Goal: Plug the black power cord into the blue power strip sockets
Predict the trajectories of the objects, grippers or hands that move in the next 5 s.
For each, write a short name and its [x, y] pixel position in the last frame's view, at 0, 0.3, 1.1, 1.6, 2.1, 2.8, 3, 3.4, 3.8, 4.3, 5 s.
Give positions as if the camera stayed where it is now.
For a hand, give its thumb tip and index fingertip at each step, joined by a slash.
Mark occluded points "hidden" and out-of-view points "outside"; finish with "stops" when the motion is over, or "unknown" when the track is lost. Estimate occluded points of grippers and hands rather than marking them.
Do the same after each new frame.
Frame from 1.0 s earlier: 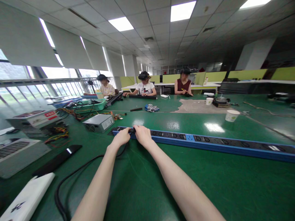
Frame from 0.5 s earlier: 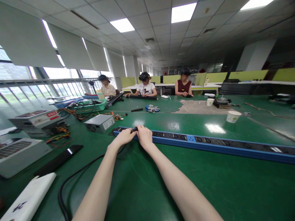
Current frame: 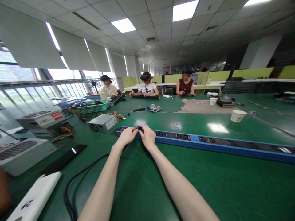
black power cord with plug: [139, 129] [140, 120] [146, 121] [142, 113] [142, 114] [145, 121] stops
left hand: [138, 129]/[138, 134] [139, 123]/[139, 125] [142, 127]/[141, 121] [135, 127]/[136, 128] [137, 129]/[136, 122] [138, 135]/[142, 130] [139, 135]/[143, 129] [141, 135]/[146, 126] stops
right hand: [140, 130]/[139, 126] [143, 123]/[141, 116] [150, 124]/[149, 125] [151, 118]/[149, 119] [146, 125]/[148, 124] stops

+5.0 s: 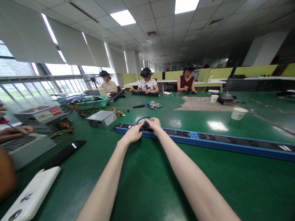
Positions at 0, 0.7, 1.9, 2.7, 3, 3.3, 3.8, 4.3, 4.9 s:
black power cord with plug: [144, 117] [142, 117] [141, 118] [145, 117] [146, 119] [146, 119] [146, 119] [151, 116] [179, 125]
left hand: [141, 132]/[145, 123] [140, 132]/[145, 125] [139, 133]/[141, 132] [140, 134]/[144, 130] [143, 133]/[148, 129] [143, 133]/[149, 129] [144, 134]/[148, 130] [144, 134]/[149, 131] [173, 131]/[177, 117]
right hand: [146, 119]/[148, 121] [144, 120]/[147, 121] [143, 121]/[147, 124] [150, 121]/[153, 127] [150, 122]/[154, 127] [150, 122]/[154, 127] [150, 122]/[154, 126] [157, 118]/[159, 124] [184, 134]/[186, 135]

